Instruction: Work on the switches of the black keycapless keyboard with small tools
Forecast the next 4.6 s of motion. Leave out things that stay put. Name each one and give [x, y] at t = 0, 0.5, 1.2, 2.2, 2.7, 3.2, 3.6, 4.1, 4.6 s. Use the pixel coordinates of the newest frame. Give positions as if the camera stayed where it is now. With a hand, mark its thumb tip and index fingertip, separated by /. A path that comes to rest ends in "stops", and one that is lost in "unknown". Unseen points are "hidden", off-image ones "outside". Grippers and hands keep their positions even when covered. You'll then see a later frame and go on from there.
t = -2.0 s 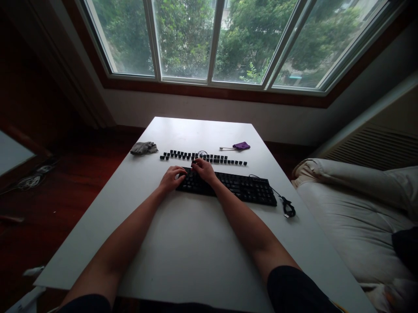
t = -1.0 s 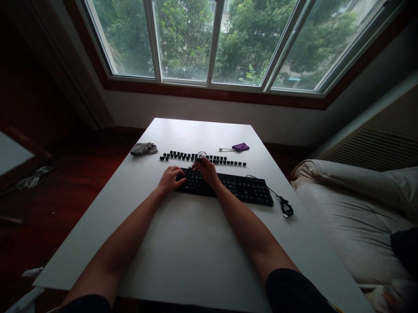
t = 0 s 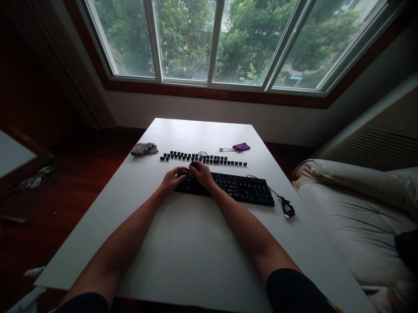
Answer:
black wire keycap puller: [193, 164] [194, 165] [195, 165] [196, 166] [196, 166] [199, 163] [194, 163] [196, 170] [195, 173]
black keycap: [187, 172] [187, 173] [188, 173] [171, 159] stops
left hand: [186, 176]/[187, 169] [185, 178]/[189, 172] [186, 178]/[191, 174] [172, 161]/[174, 158] [171, 161]/[173, 157] [172, 162]/[174, 158] [180, 171]/[183, 170] [185, 174]/[187, 174] [187, 177]/[190, 176]
right hand: [190, 167]/[191, 168] [191, 167]/[192, 169] [191, 167]/[192, 170] [193, 167]/[194, 169] [193, 167]/[194, 169] [196, 163]/[198, 164] [194, 167]/[195, 167] [195, 175]/[196, 174] [193, 176]/[195, 176]

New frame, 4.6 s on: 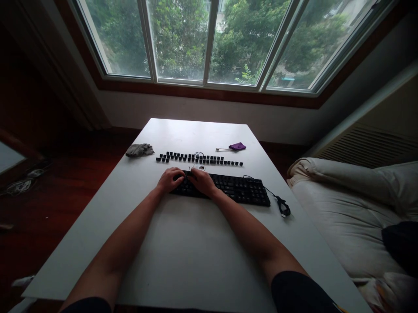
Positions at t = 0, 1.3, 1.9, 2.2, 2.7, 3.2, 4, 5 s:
black wire keycap puller: [191, 173] [196, 167] stops
black keycap: hidden [191, 172] [190, 174] [191, 173] [191, 174] [189, 174] [178, 167] [169, 159]
left hand: [183, 178]/[186, 176] [189, 176]/[191, 168] [189, 179]/[194, 174] [189, 178]/[194, 174] [191, 178]/[194, 178] [189, 177]/[191, 172] [180, 169]/[181, 166] [172, 161]/[174, 159]
right hand: [189, 177]/[191, 177] [194, 170]/[196, 171] stops

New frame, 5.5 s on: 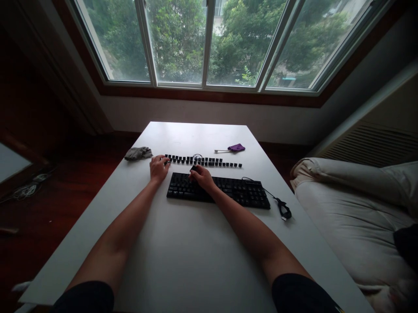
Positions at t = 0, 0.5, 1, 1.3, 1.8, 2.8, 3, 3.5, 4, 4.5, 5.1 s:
black keycap: hidden hidden hidden hidden hidden [186, 174] [185, 175] [186, 173] [186, 173] [187, 174] [173, 163]
left hand: [169, 164]/[171, 161] [175, 177]/[179, 179] [173, 175]/[178, 175] [177, 177]/[181, 177] [177, 178]/[181, 177] [185, 178]/[187, 171] [185, 178]/[187, 170] [185, 177]/[188, 173] [185, 179]/[190, 176] [187, 179]/[190, 176] [174, 165]/[176, 163]

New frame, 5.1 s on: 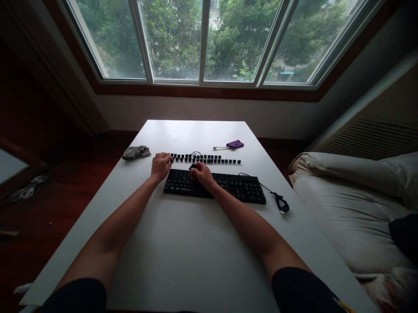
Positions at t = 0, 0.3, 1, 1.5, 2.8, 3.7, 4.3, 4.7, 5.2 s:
left hand: [171, 163]/[174, 161] [173, 162]/[175, 160] [172, 163]/[173, 160] [175, 165]/[178, 164] [185, 179]/[188, 174] [187, 176]/[188, 171] [187, 177]/[188, 169] [186, 177]/[187, 166] [187, 180]/[192, 175]

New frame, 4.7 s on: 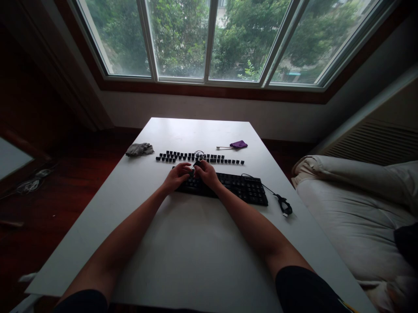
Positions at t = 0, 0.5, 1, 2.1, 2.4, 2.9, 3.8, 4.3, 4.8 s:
black keycap: [191, 169] [193, 172] [192, 174] [178, 158] stops
left hand: [190, 175]/[191, 165] [191, 179]/[196, 173] [189, 179]/[195, 175] [177, 161]/[180, 159] [179, 161]/[182, 160] [179, 161]/[181, 158] [188, 174]/[190, 172] [186, 173]/[187, 171] [185, 173]/[186, 171]
right hand: [195, 166]/[198, 167] [195, 167]/[198, 168] [195, 168]/[197, 169] [197, 167]/[200, 169] [198, 167]/[200, 168] [198, 167]/[200, 168] [197, 169]/[198, 168] [195, 176]/[196, 177] [200, 164]/[203, 166]

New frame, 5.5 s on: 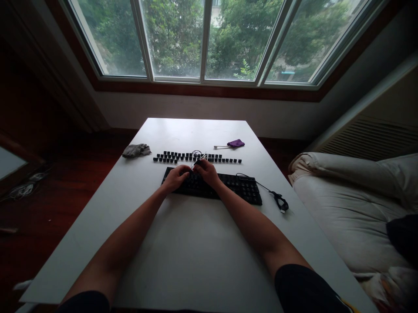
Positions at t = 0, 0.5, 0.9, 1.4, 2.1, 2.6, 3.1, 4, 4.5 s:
black keycap: [191, 170] [191, 170] [193, 172] [193, 171] [180, 159] [182, 160] [182, 160] [179, 163] [179, 163]
left hand: [189, 173]/[191, 170] [190, 174]/[192, 169] [191, 177]/[195, 172] [192, 176]/[195, 172] [180, 161]/[182, 157] [183, 162]/[184, 160] [183, 163]/[183, 162] [189, 183]/[189, 178] [187, 180]/[188, 177]
right hand: [196, 166]/[198, 166] [195, 165]/[198, 166] [195, 167]/[197, 168] [195, 166]/[197, 167] [196, 166]/[198, 167] [196, 166]/[198, 167] [196, 166]/[198, 167] [200, 166]/[202, 169] [207, 181]/[208, 182]

